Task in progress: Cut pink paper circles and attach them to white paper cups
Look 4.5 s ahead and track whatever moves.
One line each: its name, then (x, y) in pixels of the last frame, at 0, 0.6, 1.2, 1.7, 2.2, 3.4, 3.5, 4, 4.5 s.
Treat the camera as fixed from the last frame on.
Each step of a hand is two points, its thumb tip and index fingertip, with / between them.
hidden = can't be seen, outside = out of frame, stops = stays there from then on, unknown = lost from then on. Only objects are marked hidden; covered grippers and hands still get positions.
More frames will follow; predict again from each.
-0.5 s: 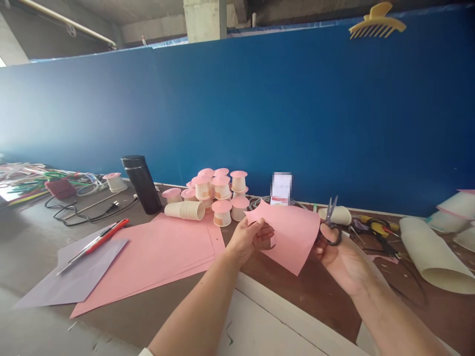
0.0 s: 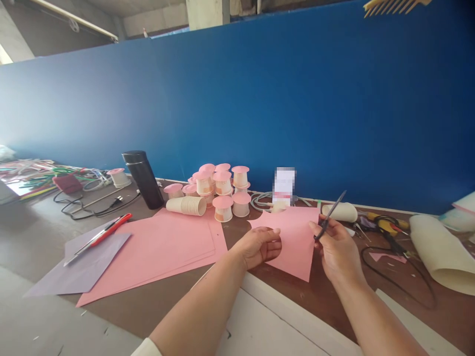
black-handled scissors: (327, 221) (319, 222) (304, 245) (305, 246) (303, 245) (302, 245) stops
pink paper sheet with cutouts: (291, 238) (280, 240) (273, 228) stops
left hand: (286, 233)/(275, 236) (288, 235)/(284, 237) (277, 224)/(275, 222) (277, 223)/(274, 223) (277, 223)/(274, 225) (275, 222)/(272, 225) (272, 219)/(271, 222) stops
right hand: (308, 224)/(317, 216) (304, 229)/(308, 221) (303, 247)/(295, 239) (299, 246)/(290, 239) (296, 246)/(290, 239) (294, 247)/(290, 241) stops

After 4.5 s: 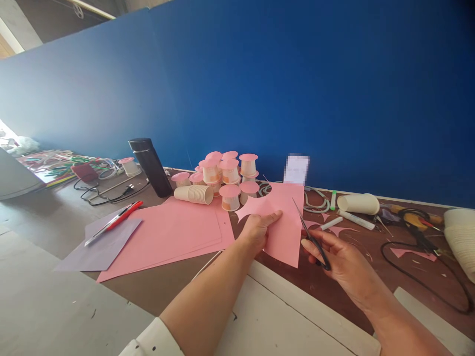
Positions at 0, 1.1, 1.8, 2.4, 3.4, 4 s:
black-handled scissors: (310, 237) (312, 238) (312, 237) (314, 238) (319, 243) (319, 244)
left hand: (284, 209)/(280, 208) (282, 209)/(280, 210) (284, 213)/(281, 215) (284, 214)/(280, 217) (284, 216)/(280, 218) (286, 219)/(281, 220)
right hand: (303, 238)/(298, 235) (304, 240)/(301, 236) (304, 240)/(302, 234) (307, 241)/(302, 235) (313, 246)/(308, 238) (313, 249)/(309, 241)

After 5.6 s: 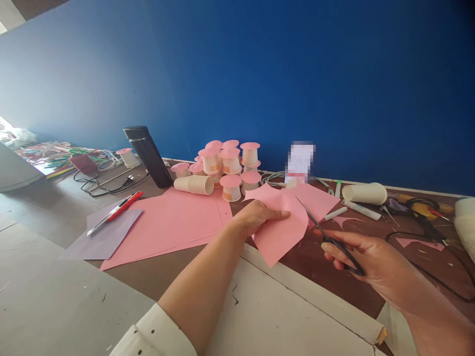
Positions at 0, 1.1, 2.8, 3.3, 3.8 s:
black-handled scissors: (327, 238) (328, 240) (332, 246) stops
right hand: (324, 242)/(314, 231) (323, 245)/(313, 236) (328, 257)/(316, 246) unknown

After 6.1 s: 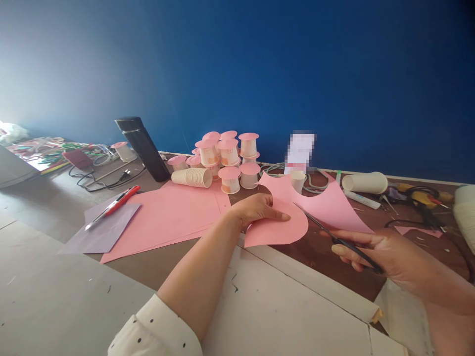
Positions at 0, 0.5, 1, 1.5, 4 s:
black-handled scissors: hidden hidden (331, 229) (326, 216) (316, 219)
pink paper sheet with cutouts: (293, 208) (293, 208) (295, 203) (305, 189) (294, 190)
left hand: (291, 219)/(286, 214) (290, 219)/(284, 213) (286, 194)/(279, 188) (317, 208)/(310, 231) (296, 196)/(289, 195)

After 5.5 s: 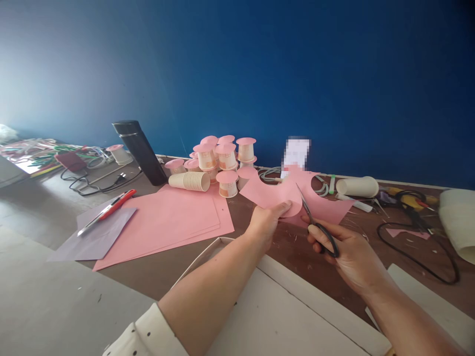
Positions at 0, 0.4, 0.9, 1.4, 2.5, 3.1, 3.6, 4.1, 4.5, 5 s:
left hand: (292, 200)/(284, 196) (291, 200)/(285, 197) (292, 200)/(284, 198) (289, 200)/(284, 205) (288, 200)/(282, 207) (289, 200)/(281, 207) (286, 197)/(282, 201) (293, 203)/(287, 210) (293, 203)/(287, 209) (292, 203)/(289, 203)

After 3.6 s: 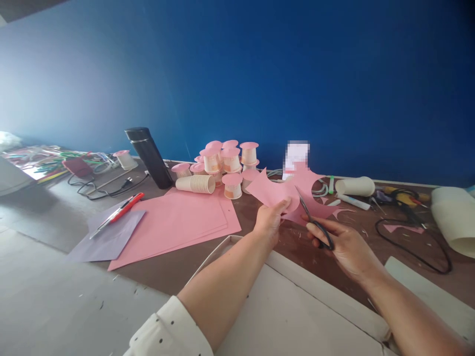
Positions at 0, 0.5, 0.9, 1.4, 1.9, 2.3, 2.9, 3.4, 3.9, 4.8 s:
left hand: (290, 197)/(286, 201) (297, 202)/(292, 209) (296, 202)/(291, 208) (296, 202)/(292, 203) (297, 201)/(292, 203) stops

